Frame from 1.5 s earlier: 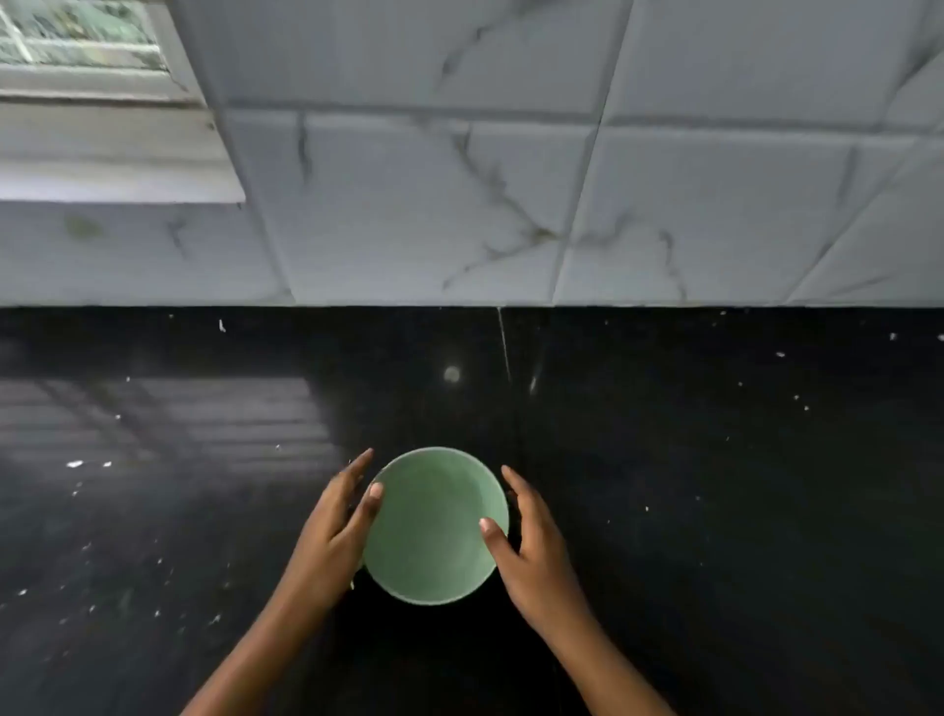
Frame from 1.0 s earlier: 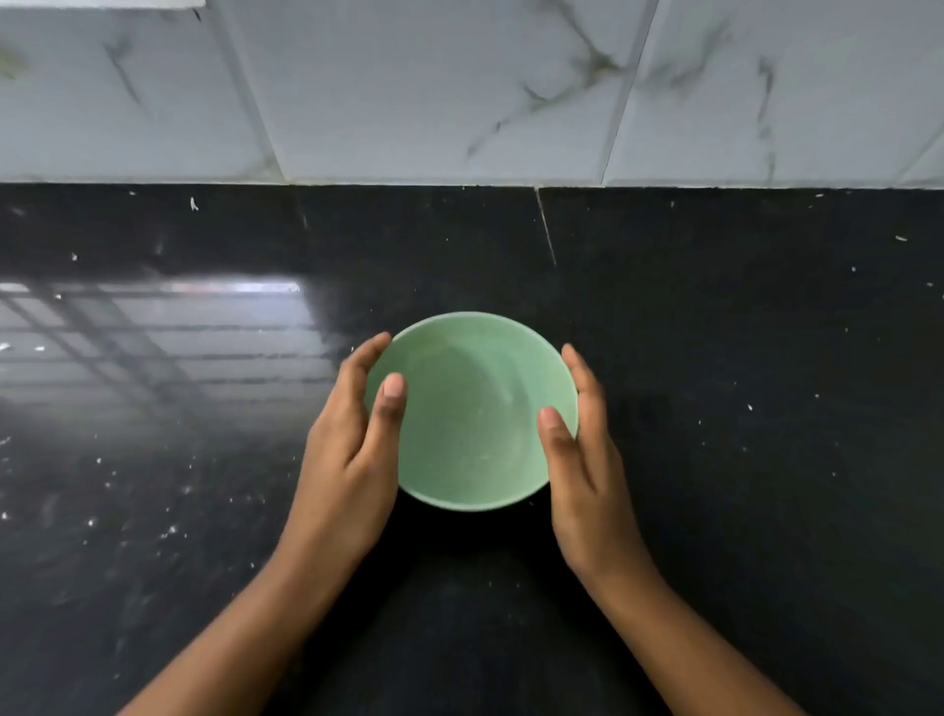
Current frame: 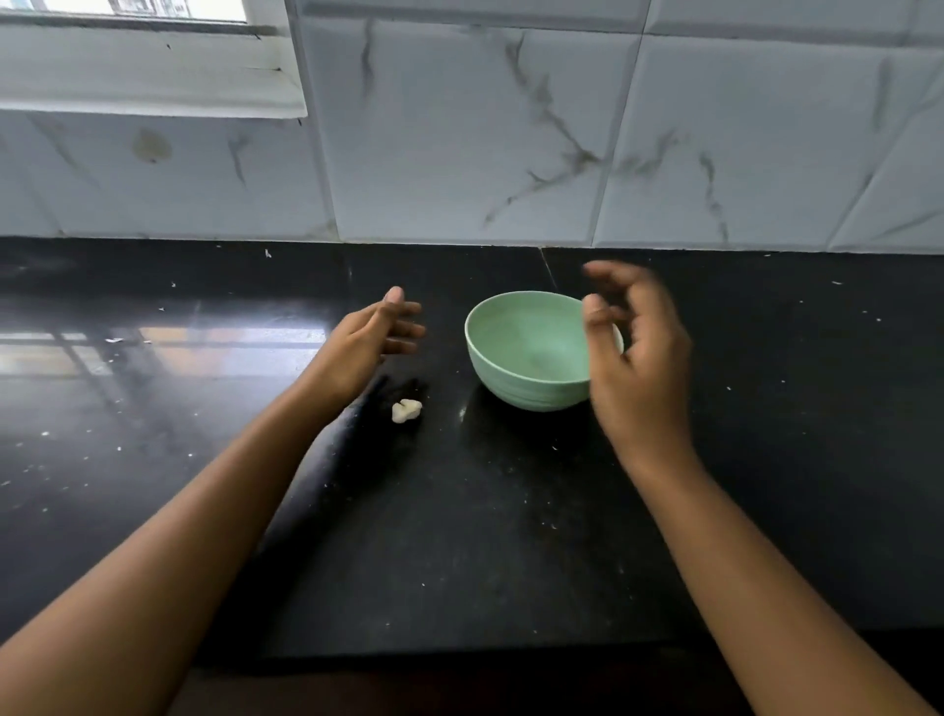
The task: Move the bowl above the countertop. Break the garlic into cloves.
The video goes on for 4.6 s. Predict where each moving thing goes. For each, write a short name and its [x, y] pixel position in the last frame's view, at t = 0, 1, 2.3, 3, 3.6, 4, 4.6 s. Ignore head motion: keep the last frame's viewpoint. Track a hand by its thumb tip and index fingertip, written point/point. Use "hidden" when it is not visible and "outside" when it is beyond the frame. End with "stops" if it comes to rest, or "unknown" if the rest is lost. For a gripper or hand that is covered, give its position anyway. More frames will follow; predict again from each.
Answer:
small garlic clove: [407, 410] [497, 450] [507, 441] [527, 426] [515, 432] [501, 423] [499, 433]
left hand: [397, 293]/[423, 311] [484, 472]/[490, 447] [512, 466]/[512, 442] [472, 435]/[484, 417] [485, 432]/[492, 397] [501, 428]/[504, 427] [495, 439]/[499, 441]
right hand: [595, 295]/[585, 268] [484, 463]/[491, 438] [513, 437]/[509, 427] [523, 427]/[525, 414] [518, 425]/[512, 414] [506, 425]/[506, 413] [500, 430]/[499, 425]

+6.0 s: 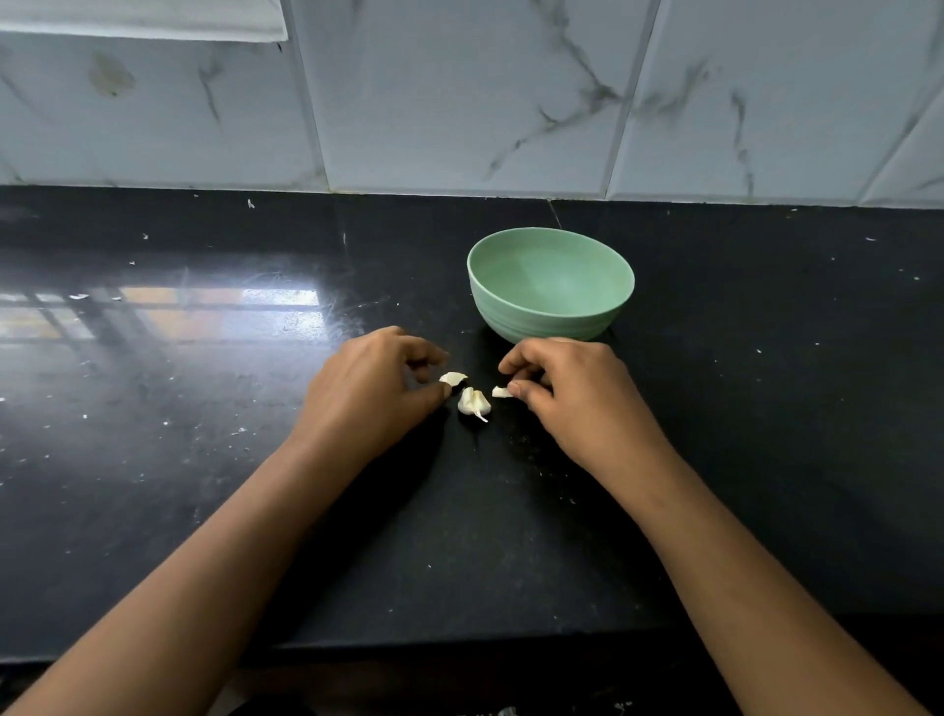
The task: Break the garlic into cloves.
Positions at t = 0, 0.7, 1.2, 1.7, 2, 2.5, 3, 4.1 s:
garlic clove with long stem: [474, 403] [497, 378] [508, 369] [497, 359] [495, 354] [480, 345] [465, 411] [475, 394]
slender garlic clove: hidden hidden hidden [522, 359] [524, 352] [533, 351] [510, 370] [489, 357]
left hand: [451, 377]/[451, 351] [495, 378]/[490, 369] [509, 372]/[508, 345] [499, 355]/[503, 342] [484, 353]/[497, 344] [472, 339]/[483, 341] [483, 414]/[466, 395] [472, 344]/[486, 362]
right hand: [507, 380]/[498, 363] [478, 389]/[500, 374] [489, 388]/[507, 361] [496, 375]/[509, 347] [510, 369]/[509, 343] [533, 363]/[509, 337] [502, 387]/[502, 357] [510, 367]/[504, 354]

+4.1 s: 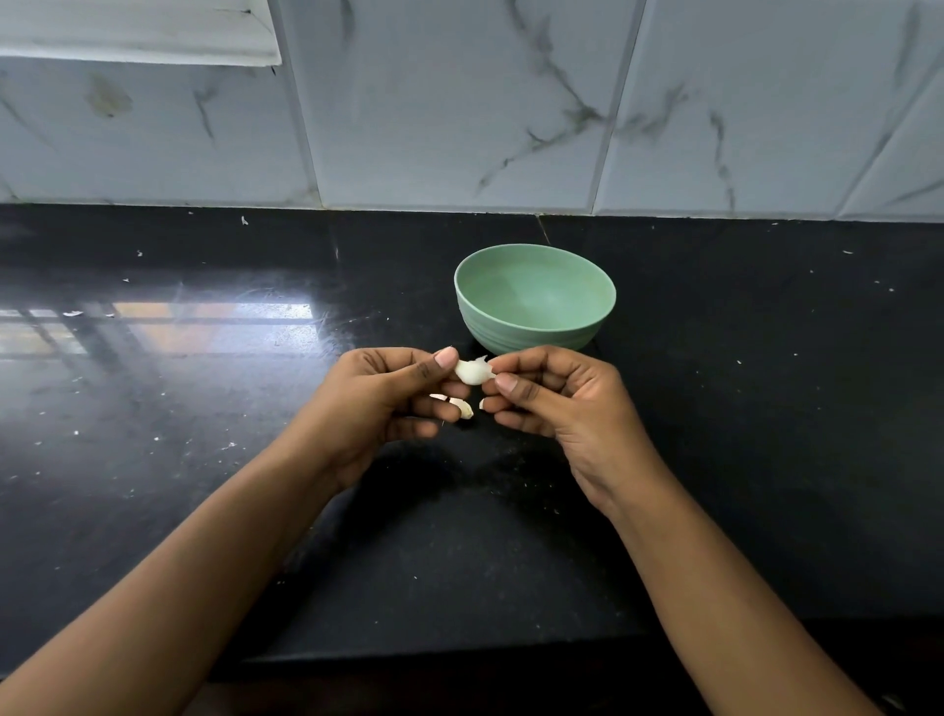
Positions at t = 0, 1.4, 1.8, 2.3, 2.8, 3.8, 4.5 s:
slender garlic clove: [474, 371] [476, 384] [474, 385] [476, 389] [477, 387] [408, 355] [407, 393]
short garlic clove: hidden hidden hidden hidden [495, 383] [481, 429] [470, 433]
left hand: [456, 359]/[470, 376] [462, 401]/[465, 371] [472, 398]/[473, 386] [475, 398]/[478, 384] [475, 394]/[481, 368] [400, 345]/[408, 352] [416, 396]/[412, 387]
right hand: [494, 381]/[488, 368] [473, 390]/[473, 374] [475, 401]/[474, 392] [483, 394]/[476, 395] [493, 378]/[490, 382] [484, 414]/[479, 409] [477, 399]/[478, 397]

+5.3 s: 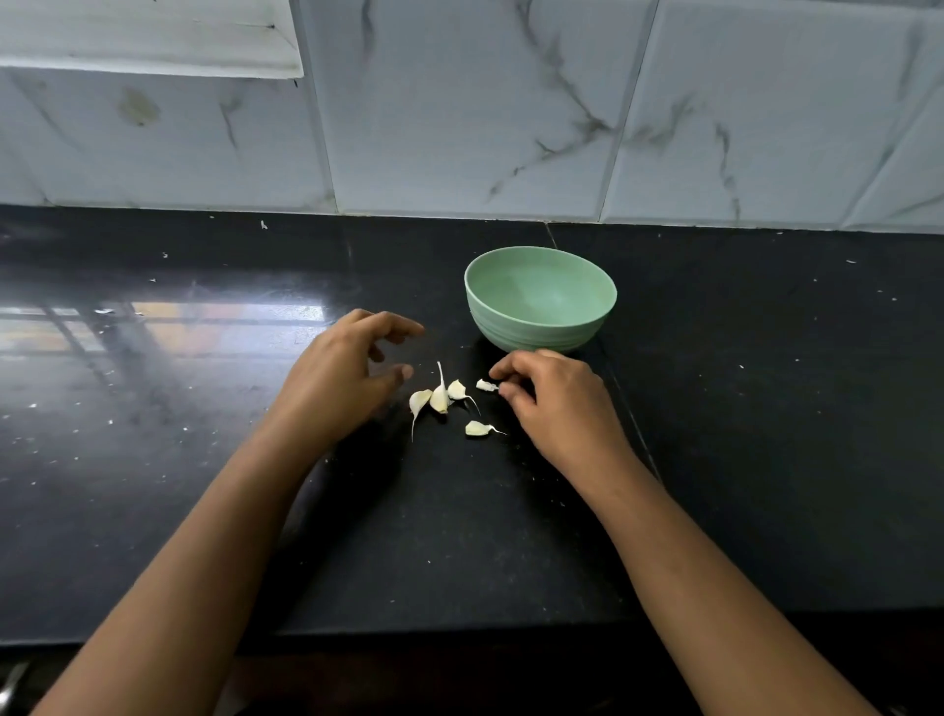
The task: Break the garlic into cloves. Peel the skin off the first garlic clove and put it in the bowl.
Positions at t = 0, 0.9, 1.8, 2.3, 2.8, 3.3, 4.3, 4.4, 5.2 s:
small garlic clove: [487, 385] [480, 372] [520, 382] [544, 387] [532, 389] [515, 400] hidden hidden [462, 375]
slender garlic clove: [419, 400] [408, 370] [410, 375] [410, 378] [410, 378] [410, 378] [410, 378] [410, 378] hidden
short garlic clove: [478, 430] [468, 422] [464, 387] [459, 366] stops
left hand: [412, 372]/[425, 330] [407, 398]/[412, 342] [476, 394]/[476, 367] [465, 319]/[453, 245] [520, 338]/[499, 318] [447, 346]/[426, 282] [443, 453]/[403, 345] [439, 454]/[402, 343] [458, 402]/[467, 378]
right hand: [500, 382]/[490, 369] [460, 428]/[468, 406] [494, 374]/[492, 369] [532, 391]/[548, 384] [529, 392]/[525, 382] [516, 401]/[507, 396] [492, 407]/[479, 422] [485, 409]/[476, 427] [465, 384]/[474, 366]

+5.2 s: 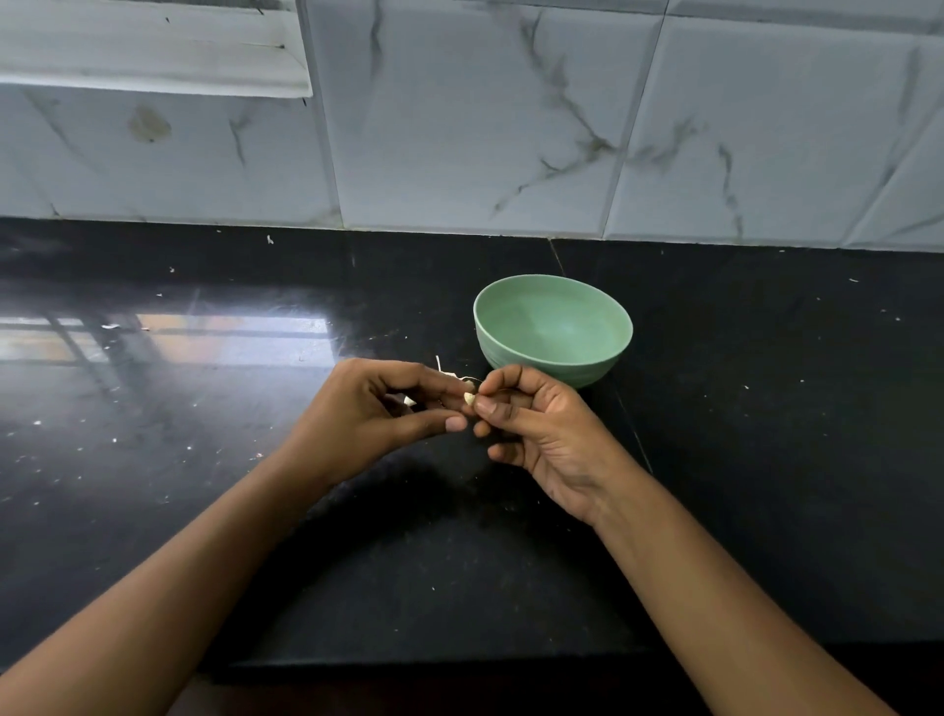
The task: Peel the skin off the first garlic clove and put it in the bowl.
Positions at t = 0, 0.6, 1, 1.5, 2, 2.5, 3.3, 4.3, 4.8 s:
small garlic clove: [469, 399] [467, 405] [472, 418] [473, 408] [454, 402] [452, 408] [470, 417] [468, 416] [463, 403]
left hand: [464, 425]/[473, 401] [464, 409]/[466, 396] [473, 420]/[467, 414] [478, 414]/[474, 398] [456, 402]/[457, 402] [452, 413]/[453, 411] [469, 421]/[470, 415] [465, 411]/[469, 415] [457, 398]/[456, 406]
right hand: [471, 406]/[480, 389] [469, 403]/[466, 405] [471, 412]/[471, 419] [471, 417]/[473, 428] [480, 421]/[484, 433] [503, 416]/[483, 423] [473, 416]/[477, 424] [485, 420]/[486, 418] [499, 409]/[475, 412]

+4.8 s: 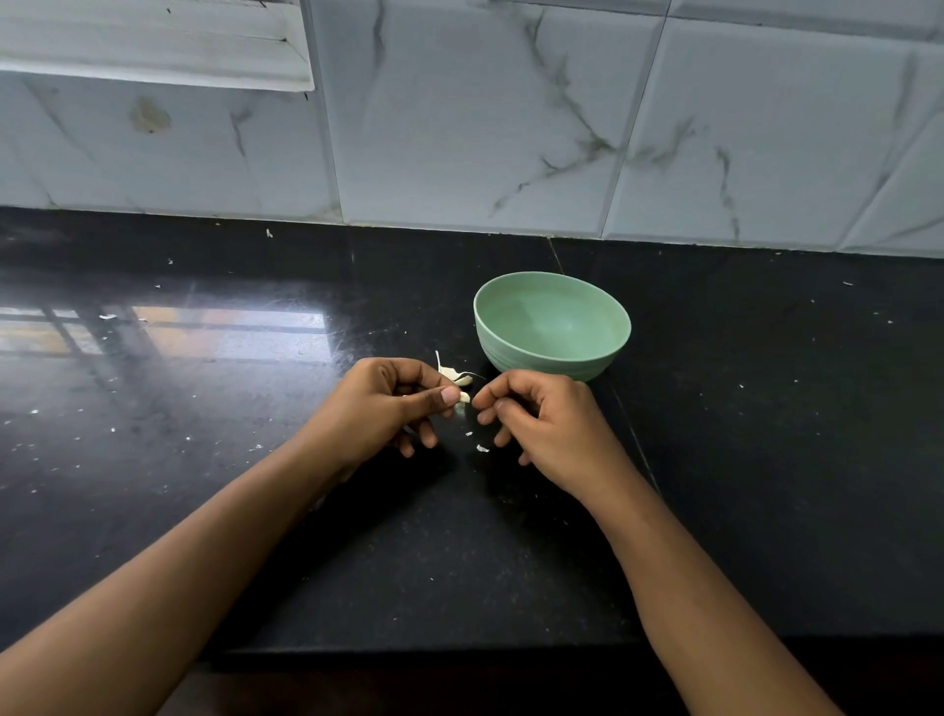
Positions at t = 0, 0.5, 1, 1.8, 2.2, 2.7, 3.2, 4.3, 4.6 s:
small garlic clove: [463, 397] [473, 396] [483, 407] [486, 405] [477, 390] [469, 387] [475, 395] [490, 414] [483, 399]
left hand: [457, 392]/[456, 400] [469, 397]/[465, 398] [481, 409]/[480, 404] [483, 408]/[481, 407] [475, 393]/[466, 410] [465, 390]/[464, 405] [469, 398]/[462, 414] [483, 413]/[475, 419] [476, 400]/[469, 412]
right hand: [498, 403]/[475, 406] [475, 402]/[470, 405] [489, 409]/[475, 415] [486, 406]/[491, 412] [480, 414]/[482, 423] [481, 424]/[492, 417] [479, 397]/[475, 399] [487, 401]/[476, 419] [495, 385]/[487, 400]

